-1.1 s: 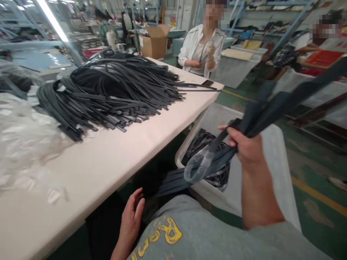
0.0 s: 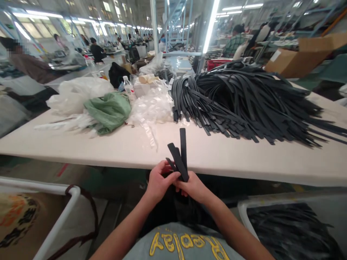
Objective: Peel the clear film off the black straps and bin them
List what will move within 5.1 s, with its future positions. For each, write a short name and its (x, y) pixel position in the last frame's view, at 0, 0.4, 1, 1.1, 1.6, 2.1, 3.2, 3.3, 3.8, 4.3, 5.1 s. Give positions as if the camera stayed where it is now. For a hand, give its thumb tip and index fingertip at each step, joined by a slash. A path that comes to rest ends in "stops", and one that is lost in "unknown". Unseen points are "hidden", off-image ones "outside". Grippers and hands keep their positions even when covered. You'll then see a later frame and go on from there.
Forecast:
bunch of black straps: (182, 166) (181, 168) (197, 170) (198, 172) (204, 173) (202, 161) (157, 143) (157, 143) (195, 170) (191, 168) (187, 169)
clear film sleeve: (150, 136) (150, 136) (149, 132) (149, 129) (154, 133) (151, 132) (157, 163) (157, 163) (154, 148) stops
left hand: (178, 170)/(175, 165) (171, 170)/(167, 175) (164, 139)/(154, 142) (165, 135)/(154, 141) (160, 135)/(156, 134) (164, 143)/(164, 144) (161, 167)/(162, 168) (161, 168)/(161, 169) (158, 153)/(158, 155) (164, 155)/(164, 157) (162, 155)/(163, 156)
right hand: (170, 180)/(174, 183) (172, 179)/(172, 180) (187, 178)/(185, 185) (188, 179)/(186, 187) (196, 177)/(191, 184) (194, 161)/(186, 165) (153, 157)/(153, 159) (154, 156)/(154, 158) (183, 177)/(183, 184) (180, 176)/(180, 182) (177, 178)/(179, 184)

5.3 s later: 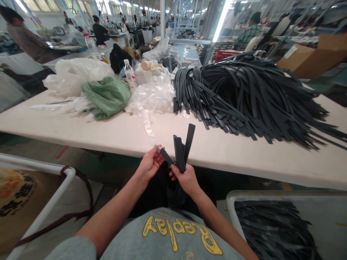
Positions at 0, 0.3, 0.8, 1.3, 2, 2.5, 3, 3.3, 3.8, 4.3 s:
bunch of black straps: (181, 159) (180, 158) (189, 179) (190, 186) (195, 191) (201, 199) (199, 196) (203, 202) (181, 234) (237, 224)
clear film sleeve: (151, 135) (154, 139) (150, 136) (152, 137) (165, 146) (170, 151) (174, 155) (168, 149) (177, 160) (173, 202)
black strap: (167, 157) (168, 160) (167, 167) (167, 165) (173, 168) (175, 169) (178, 164) (172, 162) (177, 160) (170, 191)
left hand: (157, 146)/(159, 147) (163, 149)/(164, 151) (162, 154)/(164, 156) (170, 164)/(172, 166) (179, 175)/(181, 176) (185, 184)/(186, 187) (186, 189)/(189, 193) (178, 174)/(179, 174) (185, 192)/(187, 194) (167, 129)/(170, 128)
right hand: (171, 165)/(172, 170) (169, 165)/(170, 169) (177, 184)/(176, 190) (178, 192)/(177, 197) (183, 197)/(179, 196) (187, 201)/(183, 203) (186, 201)/(185, 208) (187, 206)/(185, 208) (187, 207)/(181, 200) (211, 226)/(203, 223)

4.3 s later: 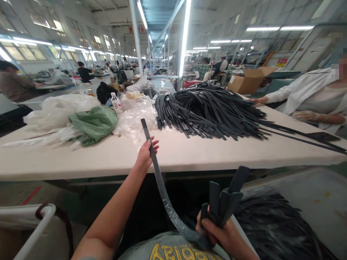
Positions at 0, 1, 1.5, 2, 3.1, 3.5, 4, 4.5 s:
bunch of black straps: (221, 206) hidden hidden (244, 178) (147, 156) (167, 162) (166, 165) (186, 185)
clear film sleeve: (167, 204) (212, 210) (216, 207) (220, 203) hidden hidden hidden hidden
clear film sleeve: hidden hidden (137, 147) (137, 150) (139, 159) (139, 155) (138, 157) (137, 158)
black strap: (163, 195) (219, 210) hidden hidden hidden hidden hidden hidden
black strap: hidden hidden hidden hidden hidden hidden (157, 176) (164, 183)
left hand: (153, 141)/(155, 140) (207, 220)/(202, 223) (141, 153)/(140, 148) (143, 155)/(143, 157) (150, 176)/(152, 178) (151, 170)/(151, 173) (152, 171)/(150, 176) (146, 166)/(146, 169)

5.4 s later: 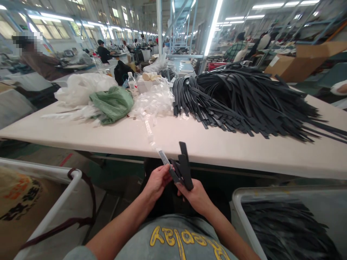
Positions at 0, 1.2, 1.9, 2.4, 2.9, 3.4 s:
bunch of black straps: (185, 172) (196, 183) (201, 189) (207, 200) (256, 203) outside
clear film sleeve: (155, 143) (166, 152) (169, 158) (170, 163) (173, 171) (217, 222)
black strap: (169, 166) (172, 165) (172, 164) (172, 168) (173, 171) (200, 181)
left hand: (169, 163)/(171, 166) (180, 181)/(187, 187) (188, 193)/(193, 200) (181, 179)/(188, 183) (157, 123)/(157, 119) (196, 185)/(198, 180)
right hand: (177, 185)/(180, 195) (185, 198)/(189, 211) (192, 204)/(194, 216) (193, 206)/(195, 217) unknown

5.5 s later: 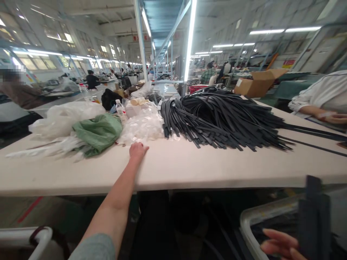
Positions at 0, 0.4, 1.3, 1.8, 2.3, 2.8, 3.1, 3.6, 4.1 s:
bunch of black straps: hidden (250, 213) (179, 179) (194, 190) (199, 193) (198, 200) (215, 215) (207, 218) (219, 218)
clear film sleeve: (139, 142) (147, 147) (174, 194) (164, 180) (167, 181) (165, 179) (164, 180) (165, 185) (164, 185)
black strap: hidden hidden hidden hidden hidden (181, 207) (189, 219) (188, 214) (194, 209)
left hand: (148, 146)/(145, 147) (150, 152)/(148, 156) (181, 209)/(181, 210) (172, 188)/(170, 189) (177, 191)/(176, 191) (175, 191)/(174, 192) (167, 185)/(169, 189) (174, 194)/(172, 196) (174, 193)/(173, 195)

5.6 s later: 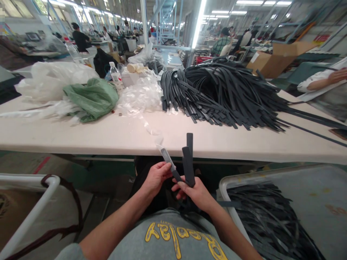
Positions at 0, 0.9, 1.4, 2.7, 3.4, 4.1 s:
bunch of black straps: (189, 165) (194, 184) (194, 192) hidden (276, 172) (318, 214)
clear film sleeve: (162, 148) (167, 151) (163, 146) (175, 177) (204, 207) (231, 215)
black strap: (171, 166) (173, 167) (170, 163) (169, 169) (196, 190) (243, 210)
left hand: (170, 163)/(171, 166) (178, 175)/(179, 178) (178, 173)/(178, 173) (164, 122)/(165, 119) (190, 194)/(192, 194) (221, 217)/(218, 215)
right hand: (178, 183)/(174, 185) (186, 196)/(183, 200) (189, 197)/(184, 200) unknown

